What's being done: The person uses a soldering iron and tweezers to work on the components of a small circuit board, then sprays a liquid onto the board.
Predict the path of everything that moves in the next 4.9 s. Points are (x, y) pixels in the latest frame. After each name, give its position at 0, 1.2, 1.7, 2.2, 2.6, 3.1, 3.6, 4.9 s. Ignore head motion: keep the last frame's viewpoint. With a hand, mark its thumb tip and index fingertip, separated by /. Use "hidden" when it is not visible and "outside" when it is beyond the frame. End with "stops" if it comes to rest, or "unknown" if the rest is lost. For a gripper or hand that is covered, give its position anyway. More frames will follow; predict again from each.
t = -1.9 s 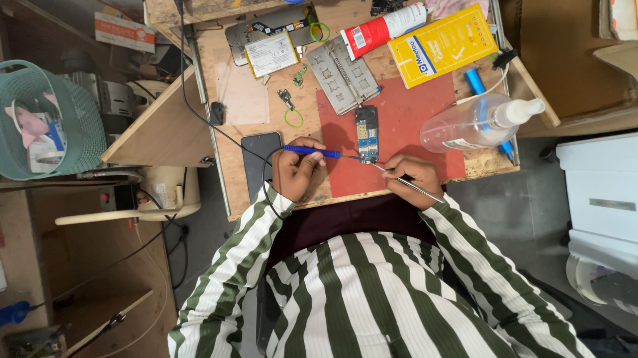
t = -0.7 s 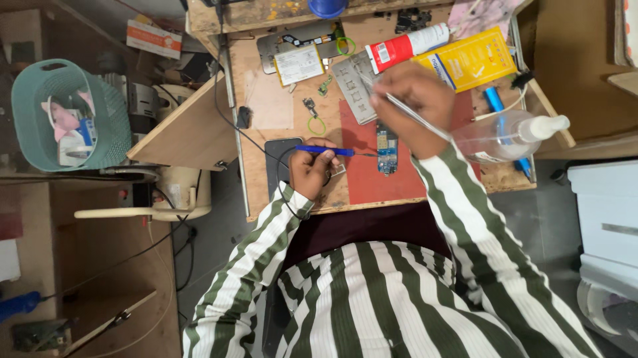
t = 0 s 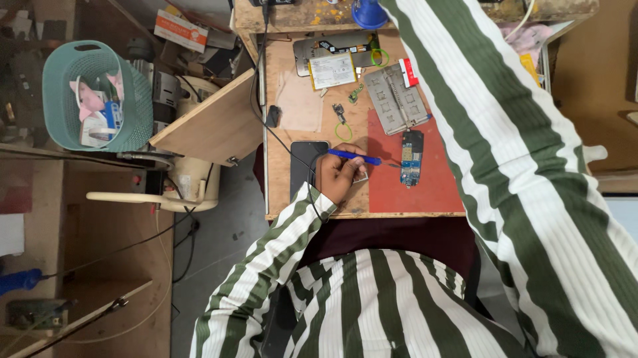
blue soldering iron: (357, 157) (357, 157) (355, 156) (357, 157) (358, 157) (358, 161) (360, 164) (366, 170)
metal tweezers: hidden hidden hidden hidden (466, 66) (467, 142) (453, 175) (452, 181)
left hand: (359, 158)/(363, 156) (360, 158)/(364, 156) (360, 158)/(364, 157) (361, 158)/(364, 157) (362, 158)/(365, 157) (362, 162)/(365, 160) (364, 164)/(367, 163) (370, 172)/(374, 170)

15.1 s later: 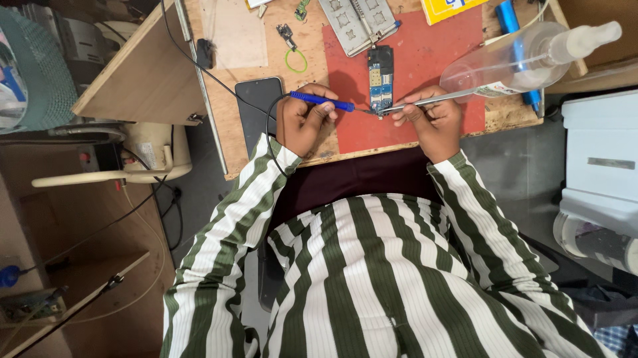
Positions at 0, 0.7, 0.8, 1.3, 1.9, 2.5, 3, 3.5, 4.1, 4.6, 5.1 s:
metal tweezers: (428, 100) (440, 95) (444, 59) (424, 64) stops
right hand: (407, 103)/(411, 101) (414, 94)/(430, 97) (413, 82)/(432, 90) (401, 101)/(400, 97) (385, 130)/(384, 122) (385, 132)/(386, 125) (385, 132)/(388, 127) (384, 134)/(385, 127) (389, 136)/(387, 128) (385, 133)/(386, 127) (387, 138)/(387, 130)

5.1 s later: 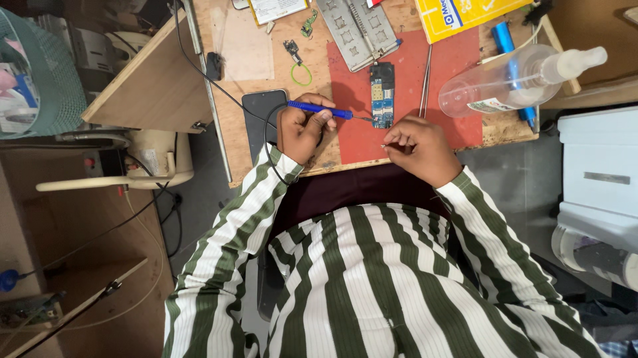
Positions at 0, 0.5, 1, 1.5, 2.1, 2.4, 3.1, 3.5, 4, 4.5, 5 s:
right hand: (389, 149)/(389, 141) (388, 139)/(389, 133) (386, 129)/(386, 123) (385, 131)/(386, 123) (386, 129)/(388, 124) (387, 130)/(387, 124) (386, 130)/(386, 124) (386, 130)/(387, 124) (403, 123)/(405, 118) (413, 115)/(424, 118) (415, 120)/(425, 124)

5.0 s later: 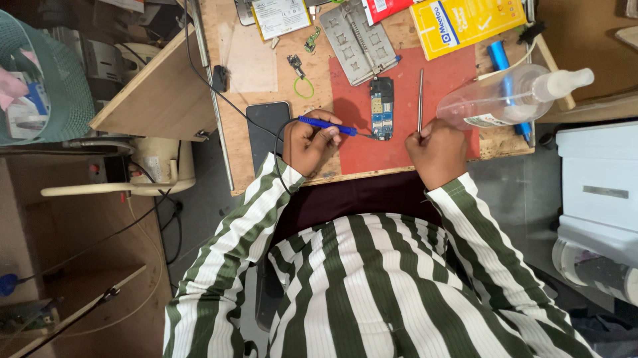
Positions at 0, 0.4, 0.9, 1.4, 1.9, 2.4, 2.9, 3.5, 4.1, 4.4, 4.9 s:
metal tweezers: (421, 105) (410, 117) (435, 145) (435, 161) (428, 160) stops
right hand: (415, 134)/(425, 138) (408, 151)/(412, 154) (398, 150)/(403, 143) (405, 149)/(404, 143) (395, 151)/(399, 146) stops

